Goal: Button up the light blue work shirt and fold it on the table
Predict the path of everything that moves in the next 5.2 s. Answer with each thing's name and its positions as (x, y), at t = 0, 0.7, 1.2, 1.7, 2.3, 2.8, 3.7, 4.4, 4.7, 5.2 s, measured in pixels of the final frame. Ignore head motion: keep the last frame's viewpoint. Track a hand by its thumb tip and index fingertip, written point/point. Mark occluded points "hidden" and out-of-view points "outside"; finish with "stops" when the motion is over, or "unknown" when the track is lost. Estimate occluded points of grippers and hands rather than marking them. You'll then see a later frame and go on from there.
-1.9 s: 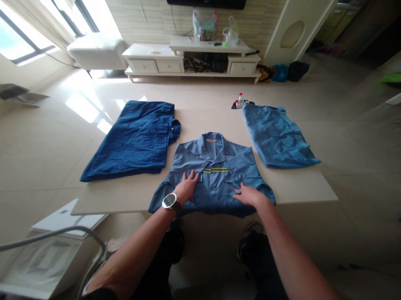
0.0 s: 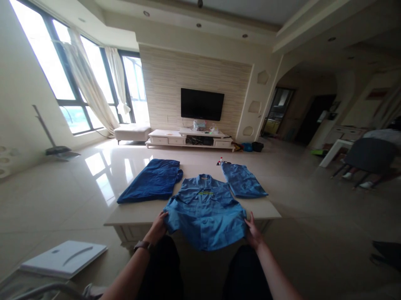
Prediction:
left hand: (169, 213)/(169, 212) (161, 220)/(155, 217) (164, 219)/(159, 215) (163, 221)/(159, 217) (164, 220)/(159, 216) (161, 221)/(164, 218) (165, 225)/(164, 214) (164, 222)/(164, 216) stops
right hand: (246, 215)/(249, 210) (250, 229)/(254, 222) (250, 231)/(253, 224) (250, 231)/(253, 224) (250, 231)/(253, 225) (250, 231)/(252, 226) (251, 231)/(251, 228) (256, 234)/(252, 227) stops

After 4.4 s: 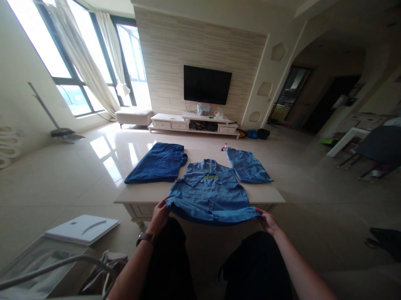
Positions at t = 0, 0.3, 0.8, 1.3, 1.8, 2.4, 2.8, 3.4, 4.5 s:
left hand: (172, 202)/(171, 196) (171, 202)/(171, 197) (171, 202)/(171, 198) (171, 202)/(171, 198) (171, 202)/(171, 197) (171, 202)/(171, 198) (171, 202)/(170, 198) (170, 205)/(168, 204) (180, 176)/(171, 176)
right hand: (260, 216)/(256, 209) (259, 217)/(256, 208) (258, 217)/(256, 207) (257, 217)/(257, 207) (257, 214)/(257, 207) (256, 216)/(257, 208) (256, 214)/(257, 209) (262, 212)/(266, 211) (239, 180)/(242, 180)

